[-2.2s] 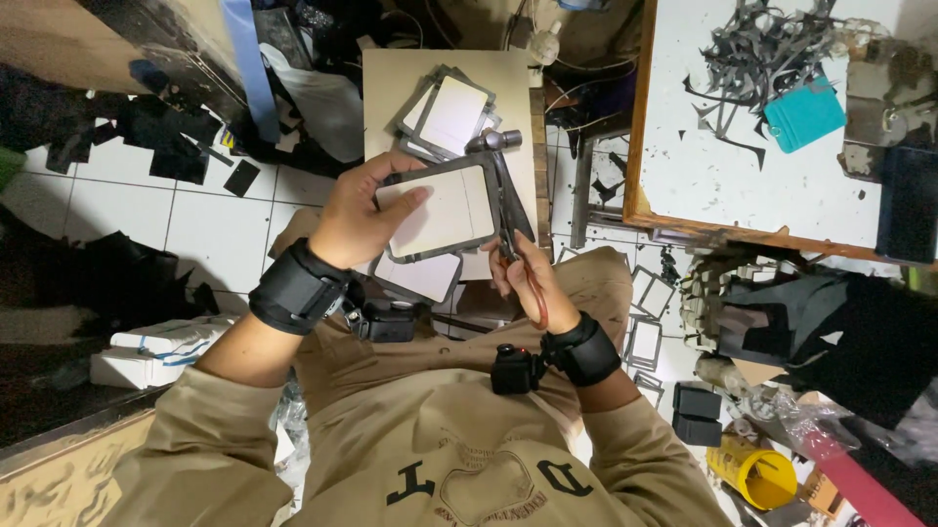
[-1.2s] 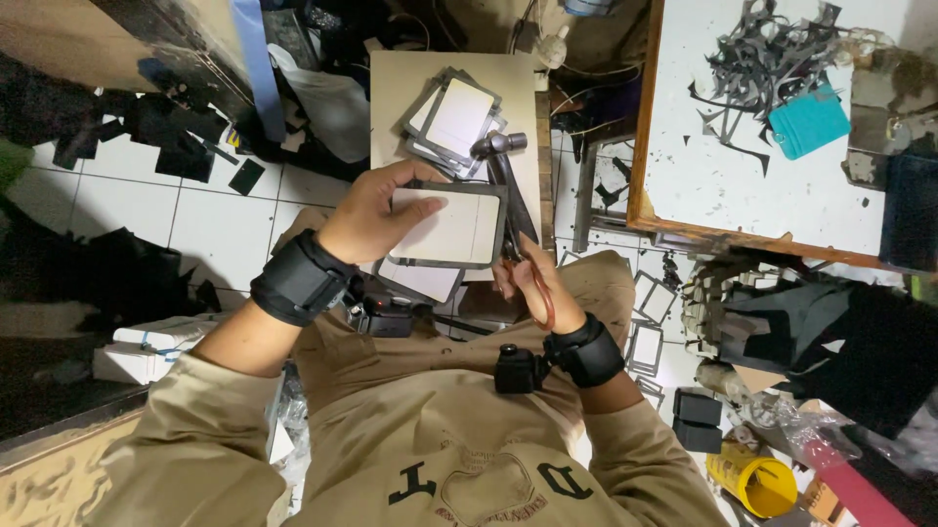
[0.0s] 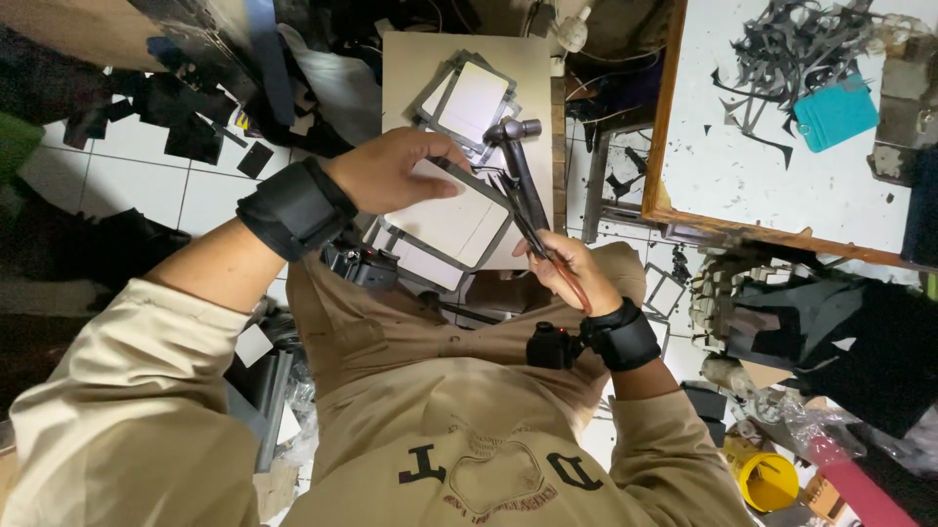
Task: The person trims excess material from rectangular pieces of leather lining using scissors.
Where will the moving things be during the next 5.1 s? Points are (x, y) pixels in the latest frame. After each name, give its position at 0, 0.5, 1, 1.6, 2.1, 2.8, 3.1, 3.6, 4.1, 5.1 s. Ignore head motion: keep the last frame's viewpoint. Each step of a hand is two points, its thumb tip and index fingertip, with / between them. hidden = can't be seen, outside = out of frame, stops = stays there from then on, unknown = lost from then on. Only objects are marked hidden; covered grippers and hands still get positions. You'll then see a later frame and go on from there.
red-handled scissors: (539, 246) (545, 241) (535, 243) (557, 232) (554, 228) (547, 228) (545, 228) (556, 226) (561, 228) (525, 217)
gray-edged white lining piece: (451, 214) (427, 224) (441, 246) (441, 246) (409, 235) (393, 180) (389, 171) stops
gray-edged white lining piece: (473, 101) (473, 101) (473, 101) (473, 101) (473, 101) (473, 101) (473, 101) (466, 79) (439, 76) (461, 213)
gray-edged white lining piece: (427, 263) (427, 263) (427, 263) (427, 263) (441, 266) (406, 227) (410, 222) (410, 222) (410, 222) hidden
left hand: (459, 193)/(466, 175) (422, 206)/(425, 194) (512, 213)/(513, 196) (480, 199)/(482, 173) (396, 231)/(360, 176) (399, 151)/(384, 124) (465, 126)/(446, 97) (448, 117)/(421, 89) (419, 107)/(403, 99) (451, 215)/(453, 197)
right hand: (528, 262)/(518, 257) (539, 248)/(521, 247) (541, 240)/(506, 241) (584, 238)/(528, 215) (576, 234)/(528, 218) (564, 234)/(522, 223) (561, 231)/(522, 222) (565, 229)/(530, 222) (566, 230)/(536, 221) (516, 232)/(505, 192)

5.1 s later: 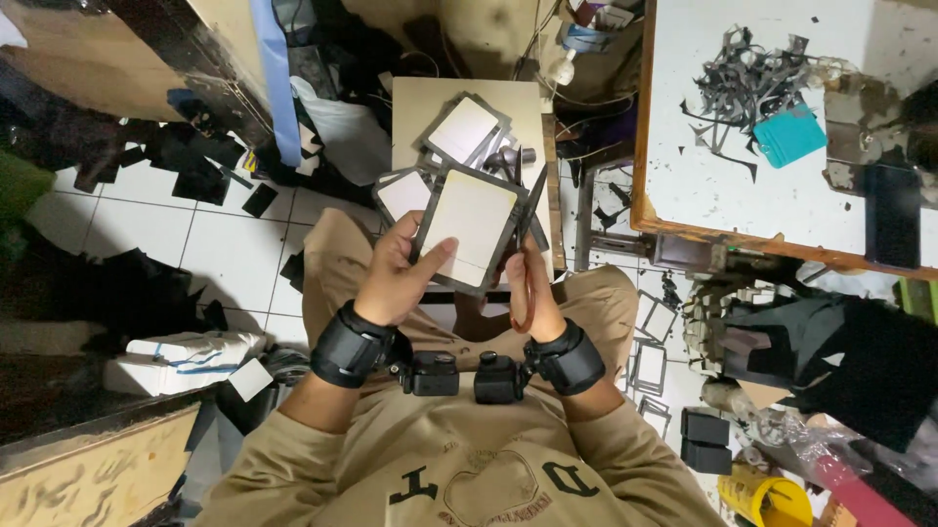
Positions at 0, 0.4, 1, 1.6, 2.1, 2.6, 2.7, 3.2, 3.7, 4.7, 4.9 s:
gray-edged white lining piece: (469, 227) (473, 225) (445, 217) (435, 228) (442, 200) (438, 197) (439, 198) (440, 193) (430, 170) (452, 213) (453, 215)
left hand: (452, 240)/(453, 224) (456, 243)/(457, 228) (431, 237)/(434, 221) (425, 228)/(430, 207) (436, 223)/(435, 215) (428, 225)/(429, 211) (428, 225)/(429, 211) (425, 219)/(428, 206) (419, 190)/(421, 169) (445, 214)/(453, 203) (447, 217)/(457, 205)
right hand: (513, 255)/(501, 220) (514, 260)/(510, 224) (514, 261)/(498, 255) (511, 246)/(497, 239) (502, 232)/(488, 226) (508, 250)/(490, 222) (505, 252)/(488, 225) (510, 256)/(492, 244) (509, 259)/(497, 257) (515, 248)/(496, 221) (508, 255)/(502, 221)

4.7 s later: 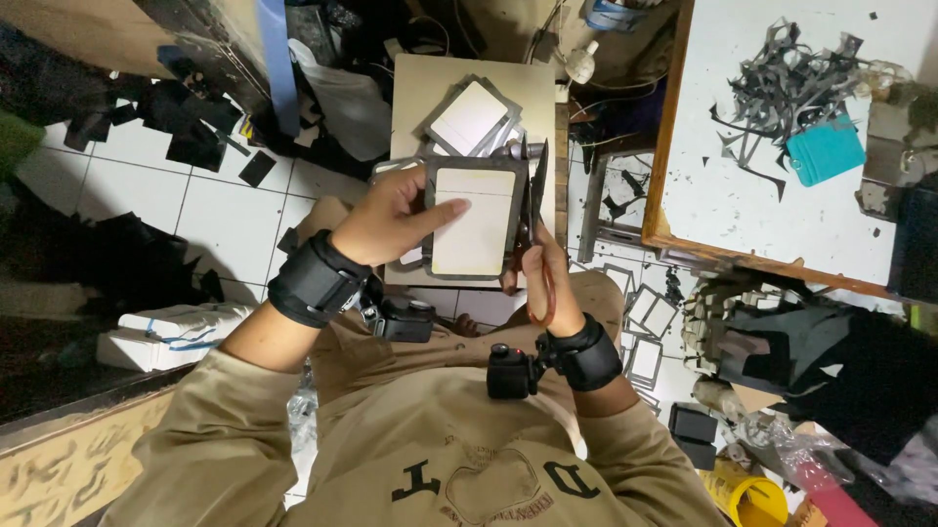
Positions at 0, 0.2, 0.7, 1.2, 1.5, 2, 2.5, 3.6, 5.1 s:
red-handled scissors: (533, 239) (529, 238) (531, 247) (535, 259) (536, 261) (530, 262) (531, 261) (519, 249) (539, 254)
gray-edged white lining piece: (473, 220) (476, 223) (472, 223) (450, 213) (448, 213) (441, 215) (438, 219) (443, 213) (431, 228)
left hand: (460, 207)/(468, 196) (462, 212)/(473, 199) (460, 214)/(465, 207) (445, 196)/(444, 204) (444, 194)/(437, 203) (446, 193)/(434, 205) (447, 197)/(426, 207) (437, 204)/(439, 179) (444, 208)/(438, 192)
right hand: (530, 247)/(511, 216) (523, 254)/(517, 215) (525, 259)/(507, 245) (531, 266)/(513, 263) (534, 278)/(511, 264) (531, 284)/(507, 267) (526, 272)/(511, 271) (514, 262)/(494, 231) (532, 258)/(517, 259)

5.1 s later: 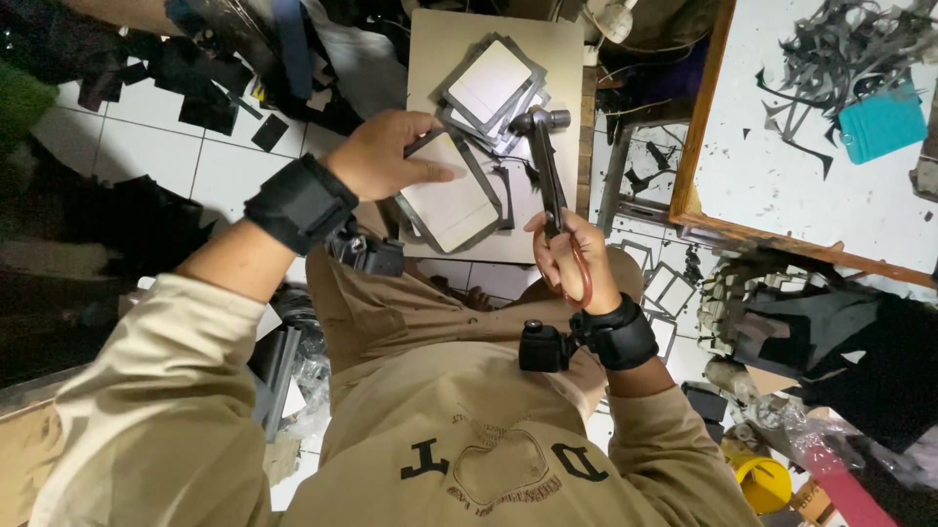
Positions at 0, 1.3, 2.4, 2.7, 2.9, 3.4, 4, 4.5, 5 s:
red-handled scissors: (554, 224) (595, 230) (572, 217) (571, 220) (574, 213) (556, 184) (550, 198) (557, 207) (562, 201)
gray-edged white lining piece: (446, 190) (446, 118) stops
gray-edged white lining piece: (488, 82) (488, 82) (494, 67) (498, 65) (498, 46) (525, 137) (511, 167) (502, 165) (494, 185)
left hand: (455, 174)/(448, 156) (510, 169)/(499, 167) (474, 99)/(452, 41) (485, 80)/(465, 59) (484, 57)/(472, 57) (478, 175)/(477, 154) (472, 190)/(468, 167) (459, 183)/(458, 163) (463, 191)/(476, 162)
right hand: (547, 227)/(530, 230) (632, 234)/(564, 234) (600, 218)/(545, 228) (599, 219)/(545, 228) (597, 217)/(547, 220) (548, 201)/(537, 163) (541, 220)/(537, 165) (546, 216)/(531, 213) (553, 208)/(547, 219)

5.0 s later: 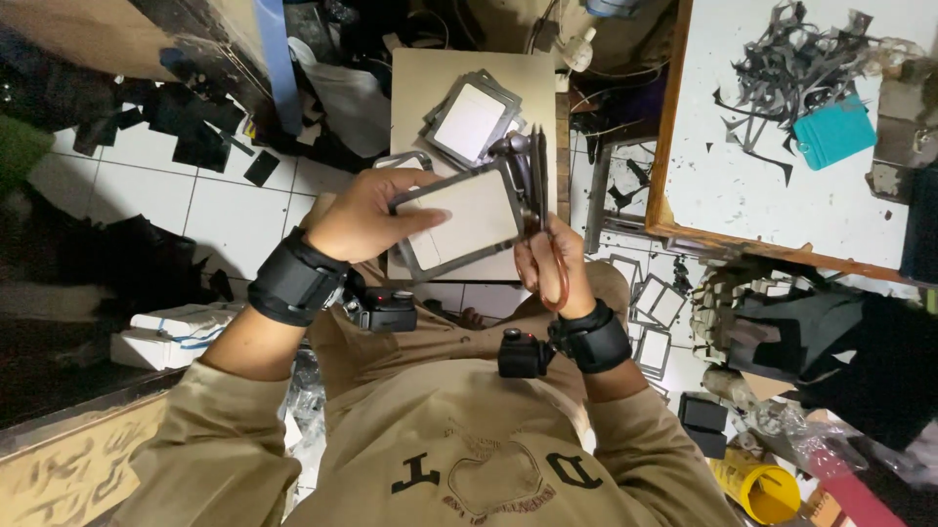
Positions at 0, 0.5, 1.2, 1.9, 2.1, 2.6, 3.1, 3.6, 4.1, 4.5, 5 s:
red-handled scissors: (541, 224) (523, 213) (524, 228) (531, 244) (535, 233) (523, 217) (516, 226) (523, 233) (525, 243) (519, 256) (516, 249)
gray-edged white lining piece: (459, 218) (450, 188) (447, 189) (437, 164) (448, 180) (457, 202) (459, 205) (450, 191) (436, 182) (429, 187) (434, 196)
left hand: (444, 219)/(455, 191) (427, 202)/(428, 184) (420, 204)/(420, 183) (417, 158)/(422, 137) (432, 173)/(435, 156) (450, 204)/(445, 177) (450, 209)/(445, 180) (437, 191)/(433, 165) (425, 169)/(426, 150) (425, 165)/(428, 149) (429, 175)/(435, 161)
right hand: (532, 230)/(527, 241) (521, 218)/(494, 217) (519, 238)/(497, 226) (531, 255)/(509, 252) (532, 236)/(510, 238) (520, 219)/(498, 215) (509, 234)/(500, 201) (520, 242)/(497, 232) (524, 259)/(503, 249) (528, 271)/(493, 260) (520, 259)/(486, 251)

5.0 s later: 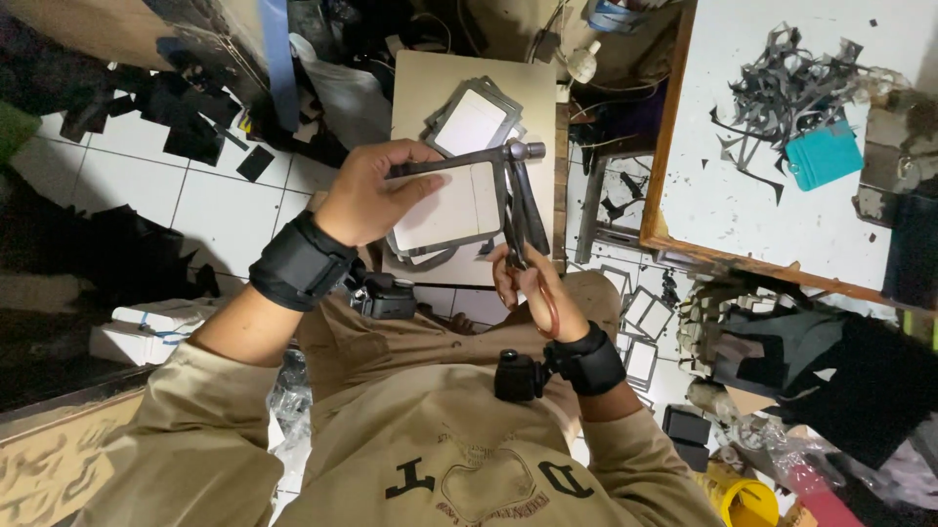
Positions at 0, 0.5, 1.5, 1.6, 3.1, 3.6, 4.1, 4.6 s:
red-handled scissors: (520, 259) (522, 250) (530, 257) (533, 259) (530, 248) (546, 245) (537, 251) (561, 235)
gray-edged white lining piece: (447, 203) (454, 209) (449, 235) (449, 236) (438, 256) (410, 196) stops
left hand: (439, 181)/(445, 168) (448, 189)/(452, 175) (457, 217)/(461, 204) (457, 218)/(462, 200) (445, 238)/(445, 224) (399, 206)/(367, 177) (514, 219)/(518, 216) (496, 208)/(496, 209)
right hand: (526, 269)/(490, 260) (515, 260)/(498, 252) (521, 263)/(505, 250) (522, 267)/(509, 262) (507, 252)/(511, 251) (523, 245)/(522, 248) (515, 256)/(514, 259) (536, 236)/(538, 242)

